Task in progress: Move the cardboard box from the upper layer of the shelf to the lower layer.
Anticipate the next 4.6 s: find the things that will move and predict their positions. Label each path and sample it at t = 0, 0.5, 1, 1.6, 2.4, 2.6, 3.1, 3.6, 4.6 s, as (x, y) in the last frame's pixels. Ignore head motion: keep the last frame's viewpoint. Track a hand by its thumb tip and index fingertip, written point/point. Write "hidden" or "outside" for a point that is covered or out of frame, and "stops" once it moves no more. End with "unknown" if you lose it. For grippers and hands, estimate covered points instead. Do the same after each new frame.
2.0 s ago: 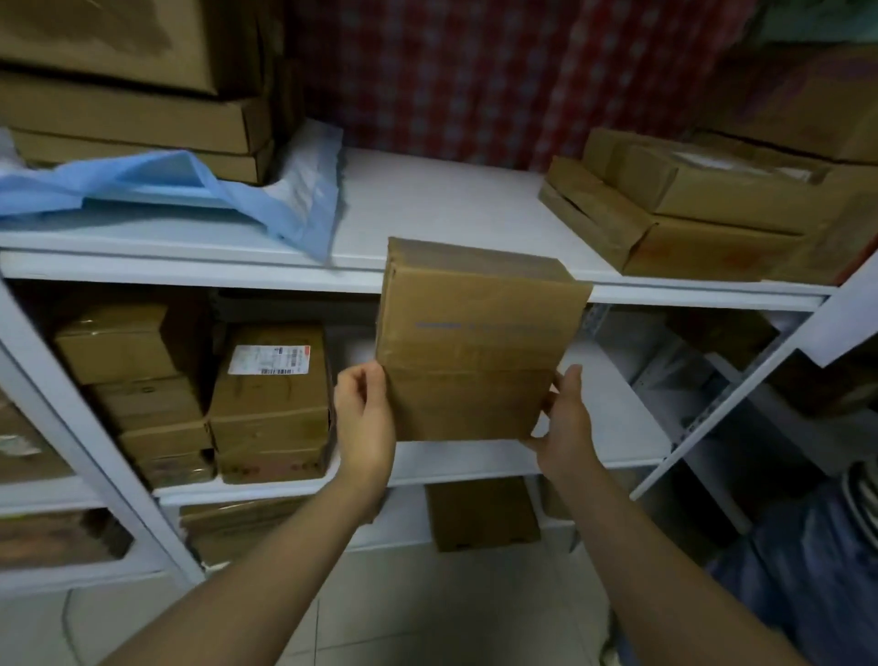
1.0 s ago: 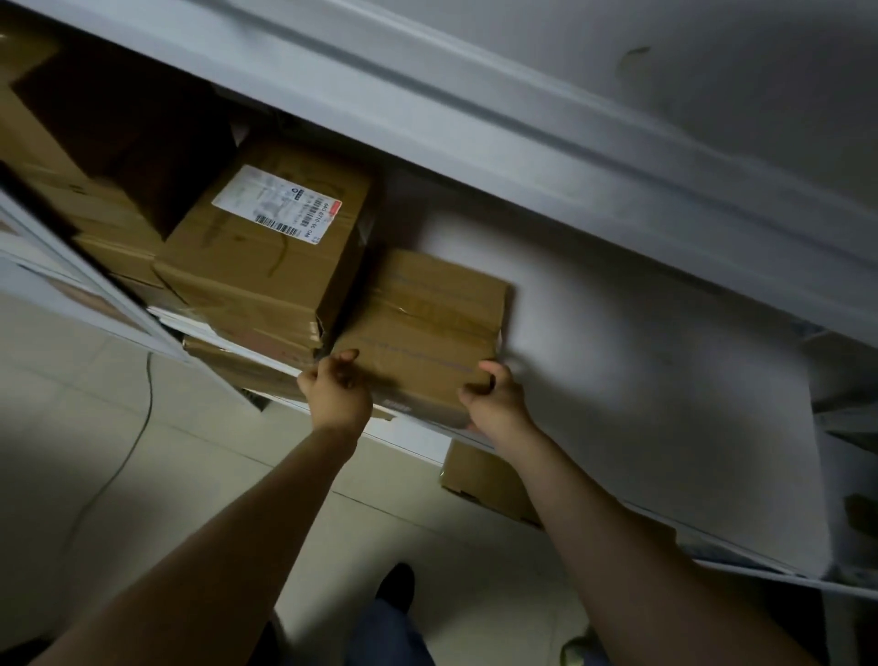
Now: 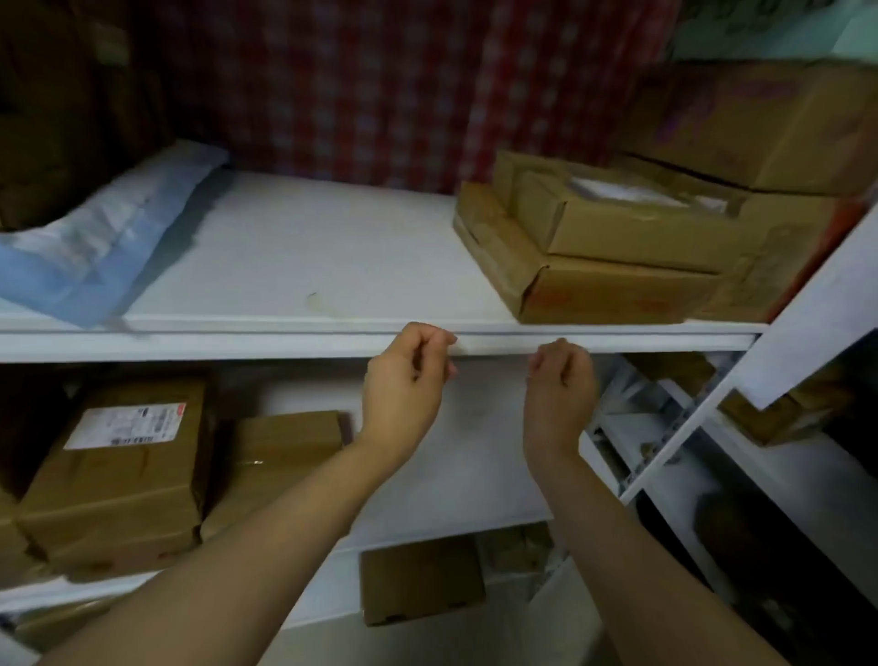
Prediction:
flat cardboard box with blue print: (617, 217) (634, 206) (560, 196) (379, 360) (304, 439) (290, 439) (293, 437) (274, 455) (274, 455)
wide flat cardboard box with white label: (583, 275) (583, 275) (583, 275) (583, 275) (583, 275) (583, 275) (583, 275) (583, 275) (573, 258)
left hand: (436, 334)/(449, 344) (561, 170)/(531, 180) (437, 198)/(432, 199) (267, 452)/(250, 405) (241, 489)/(227, 488) (236, 494)/(205, 505) (229, 499)/(187, 515) (399, 373)/(394, 363) (478, 259)/(461, 241)
right hand: (559, 347)/(536, 361) (751, 240)/(750, 245) (680, 226)/(685, 214) (501, 401)/(487, 403) (375, 451)/(377, 467) (355, 448)/(354, 459) (368, 452)/(378, 459) (546, 394)/(530, 389) (709, 316)/(685, 315)

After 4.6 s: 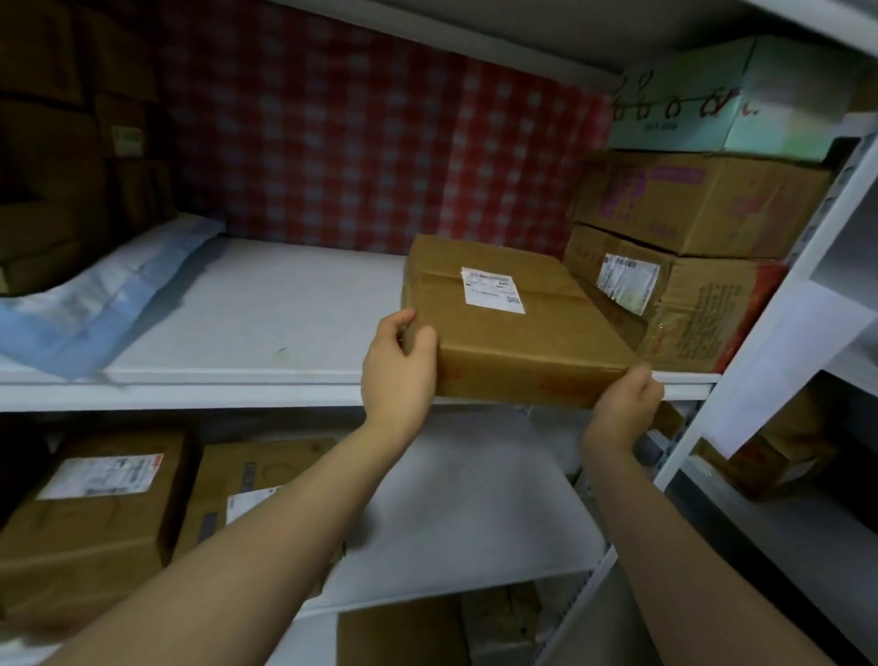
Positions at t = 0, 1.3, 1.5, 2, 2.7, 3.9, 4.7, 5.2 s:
wide flat cardboard box with white label: (510, 319) (287, 495) (228, 467) (125, 481) (99, 483) hidden hidden (96, 486)
mint green box: (734, 99) (734, 99) (734, 99) (734, 99) (734, 99) (734, 99) (696, 96) (538, 159)
left hand: (424, 320)/(413, 304) (179, 520)/(168, 513) (113, 473)/(95, 470) (4, 507)/outside (17, 524)/outside (626, 161)/(614, 168) (632, 85)/(630, 97) (462, 147)/(475, 157)
right hand: (643, 369)/(625, 368) (353, 488)/(364, 509) (302, 453)/(313, 471) (210, 451)/(222, 485) (243, 475)/(254, 490) (776, 179)/(786, 173) (762, 83)/(785, 91) (609, 149)/(612, 143)

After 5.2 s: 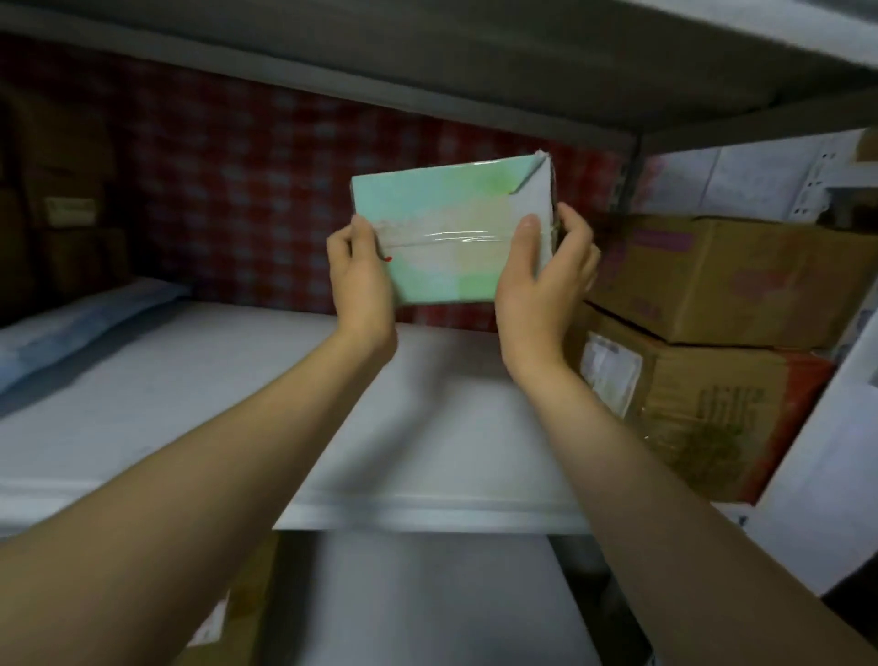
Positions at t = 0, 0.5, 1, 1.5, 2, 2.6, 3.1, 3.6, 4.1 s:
mint green box: (453, 231) (369, 395) (213, 627) (212, 651) (202, 587) (191, 589) (172, 597) stops
cardboard box with pink print: (727, 279) (727, 279) (727, 279) (727, 279) (727, 279) (727, 279) (727, 279) (727, 279) (698, 279)
left hand: (359, 217)/(377, 229) (218, 365)/(250, 378) outside outside (135, 570)/(120, 555) (125, 614)/(123, 566) (228, 503)/(228, 541) (512, 356)/(500, 331) (675, 198)/(621, 249)
right hand: (530, 219)/(550, 210) (464, 406)/(462, 402) outside/(318, 657) outside (228, 583)/(248, 585) (235, 602)/(284, 588) (394, 536)/(356, 573) (675, 376)/(689, 355) (775, 196)/(803, 199)

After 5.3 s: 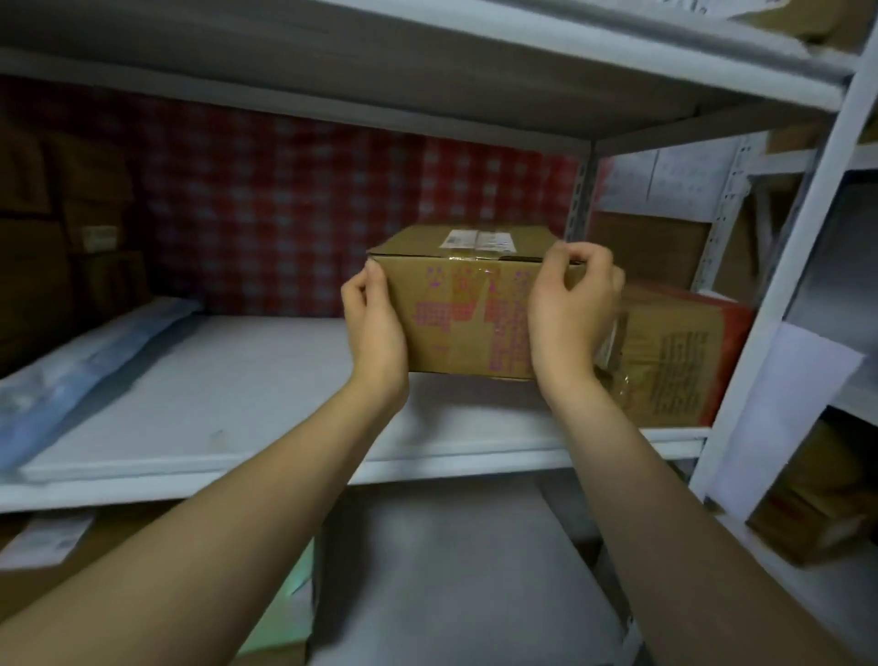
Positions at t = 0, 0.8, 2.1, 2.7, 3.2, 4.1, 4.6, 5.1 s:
cardboard box with pink print: (469, 302) (408, 477) (372, 579) (390, 623) stops
cardboard box with red stripe: (672, 354) (672, 354) (672, 354) (672, 354) (672, 354) (571, 358) (557, 386) (539, 596)
left hand: (368, 261)/(388, 273) (242, 556)/(276, 559) (325, 641)/outside (398, 540)/(410, 577) (536, 358)/(545, 368) (493, 324)/(497, 333) (399, 434)/(431, 462) (417, 625)/(429, 652)
right hand: (563, 245)/(557, 253) (536, 550)/(501, 541) (416, 611)/(422, 598) (515, 527)/(499, 524) (653, 390)/(658, 388) (651, 354)/(642, 347) (721, 506)/(651, 487) outside/(604, 665)

